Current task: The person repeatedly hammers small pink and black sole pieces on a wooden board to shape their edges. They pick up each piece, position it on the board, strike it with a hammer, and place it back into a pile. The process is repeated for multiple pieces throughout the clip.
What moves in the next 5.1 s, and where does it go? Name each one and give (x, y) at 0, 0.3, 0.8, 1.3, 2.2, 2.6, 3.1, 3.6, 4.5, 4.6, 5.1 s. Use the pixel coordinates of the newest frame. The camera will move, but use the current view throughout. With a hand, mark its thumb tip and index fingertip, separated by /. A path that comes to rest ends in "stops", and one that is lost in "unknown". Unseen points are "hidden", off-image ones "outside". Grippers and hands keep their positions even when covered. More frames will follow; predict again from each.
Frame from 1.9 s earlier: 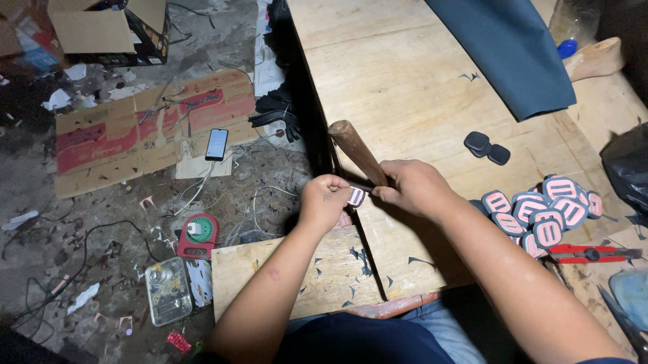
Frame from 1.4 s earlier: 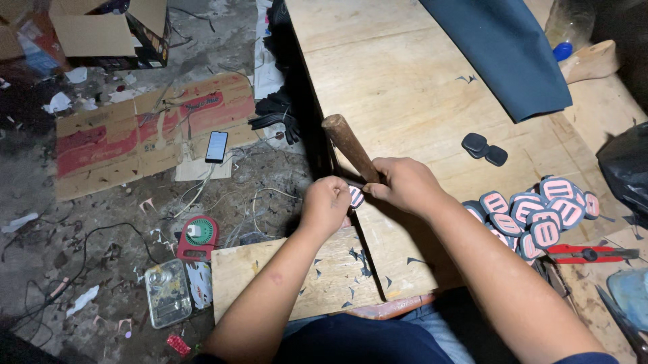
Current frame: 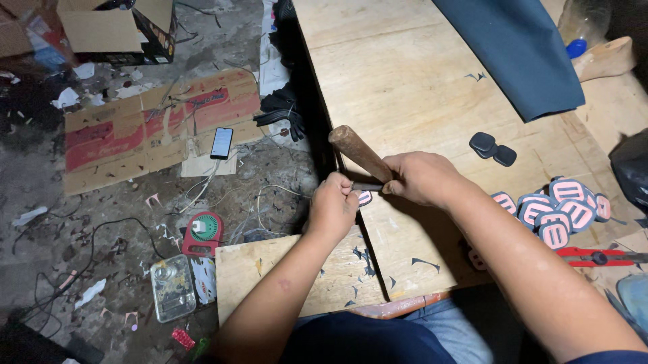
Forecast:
wooden-handled hammer: (370, 161) (450, 172) (450, 332) (349, 356) (416, 349) (399, 312) (395, 309) (411, 314) (407, 317) (410, 315) (401, 312)
small pink and black sole piece: (362, 198) (358, 200) (359, 280) (360, 292) (357, 292) (362, 290) (354, 290) (355, 292) stops
left hand: (357, 188)/(348, 183) (351, 198)/(348, 188) (352, 276)/(356, 270) (352, 312)/(354, 299) (354, 315)/(353, 300) (354, 309)/(353, 301) (359, 306)/(352, 301) (358, 305)/(352, 279) (353, 307)/(351, 283) (355, 306)/(351, 285) (358, 305)/(348, 286)
right hand: (388, 191)/(387, 179) (415, 198)/(417, 182) (463, 315)/(439, 297) outside/(370, 363) (412, 363)/(407, 331) (390, 329)/(388, 290) (391, 319)/(391, 290) (403, 325)/(406, 296) (405, 327)/(407, 297) (404, 326)/(405, 295) (397, 325)/(392, 304)

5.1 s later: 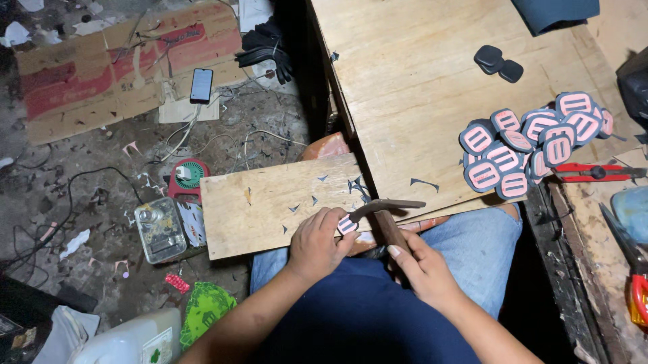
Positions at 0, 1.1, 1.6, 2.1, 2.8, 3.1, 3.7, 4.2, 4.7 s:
wooden-handled hammer: (396, 241) (403, 246) (417, 239) (443, 221) (538, 137) (524, 192) (496, 268) (483, 261) (472, 191)
small pink and black sole piece: (347, 224) (350, 221) (345, 207) (381, 182) (439, 211) (430, 238) hidden hidden hidden
small pink and black sole piece: (483, 175) (483, 175) (483, 175) (483, 175) (483, 175) (483, 175) (483, 175) (485, 176) (346, 115)
left hand: (353, 234)/(343, 216) (353, 233)/(346, 208) (340, 207)/(338, 193) (377, 185)/(379, 173) (427, 205)/(433, 182) (434, 232)/(450, 212) (441, 190)/(452, 184) (478, 188)/(485, 172) (341, 114)/(342, 111)
right hand: (392, 252)/(387, 234) (396, 256)/(397, 231) (414, 252)/(400, 239) (442, 226)/(426, 218) (503, 147)/(517, 137) (496, 196)/(512, 182) (478, 256)/(497, 258) (470, 257)/(489, 252) (489, 216)/(451, 176)

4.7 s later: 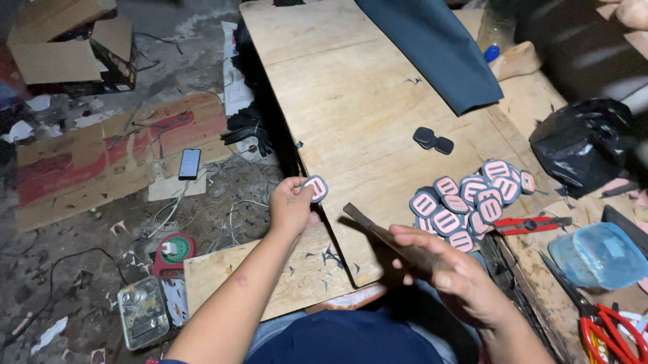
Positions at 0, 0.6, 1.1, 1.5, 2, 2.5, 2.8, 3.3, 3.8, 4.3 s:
wooden-handled hammer: (415, 255) (385, 170) (324, 154) (322, 152) (318, 156) (320, 155) (323, 156) (326, 153) (322, 148) (318, 149)
right hand: (430, 276)/(399, 243) (360, 198)/(370, 192) (334, 186)/(342, 177) (331, 184)/(338, 174) (334, 185)/(342, 173) (336, 182)/(343, 172) (336, 185)/(345, 174) (336, 185)/(342, 173) stops

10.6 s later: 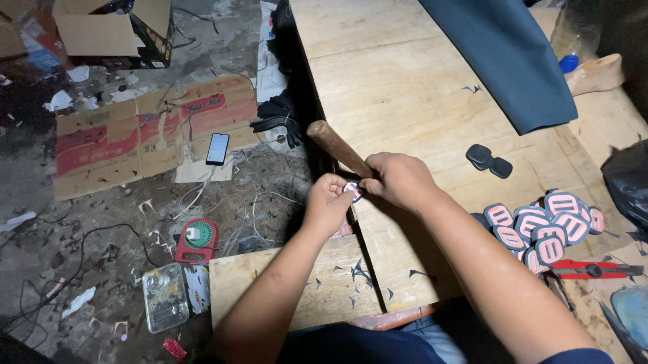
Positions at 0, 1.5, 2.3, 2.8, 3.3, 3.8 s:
wooden-handled hammer: (347, 156) (463, 320) (433, 359) (396, 320) (375, 305) (400, 328)
small pink and black sole piece: (351, 191) (351, 273) (351, 302) (348, 301) (351, 298) (346, 300)
left hand: (355, 191)/(349, 185) (350, 272)/(351, 266) (348, 320)/(350, 311) (350, 320)/(351, 310) (346, 320)/(348, 313) (350, 314)/(340, 297)
right hand: (366, 186)/(370, 172) (456, 307)/(439, 278) outside/(398, 333) (385, 324)/(382, 304) (365, 315)/(366, 298) (396, 335)/(392, 307)

